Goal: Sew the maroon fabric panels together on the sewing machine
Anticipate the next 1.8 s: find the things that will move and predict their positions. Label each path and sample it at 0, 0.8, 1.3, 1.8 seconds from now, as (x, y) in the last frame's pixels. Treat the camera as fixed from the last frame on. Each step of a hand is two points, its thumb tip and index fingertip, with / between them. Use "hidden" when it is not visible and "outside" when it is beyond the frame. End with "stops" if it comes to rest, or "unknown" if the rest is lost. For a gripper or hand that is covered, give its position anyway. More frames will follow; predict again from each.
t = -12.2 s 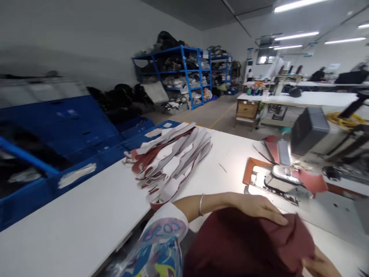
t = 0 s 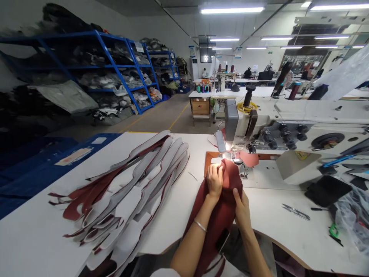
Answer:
maroon fabric panel with white backing: (222, 208) (214, 197) (220, 199) (222, 201)
left hand: (220, 169)/(220, 166) (232, 163)/(234, 165) unknown
right hand: (234, 189)/(232, 182) (234, 164)/(238, 156) (239, 158)/(242, 162) (239, 155)/(242, 154)

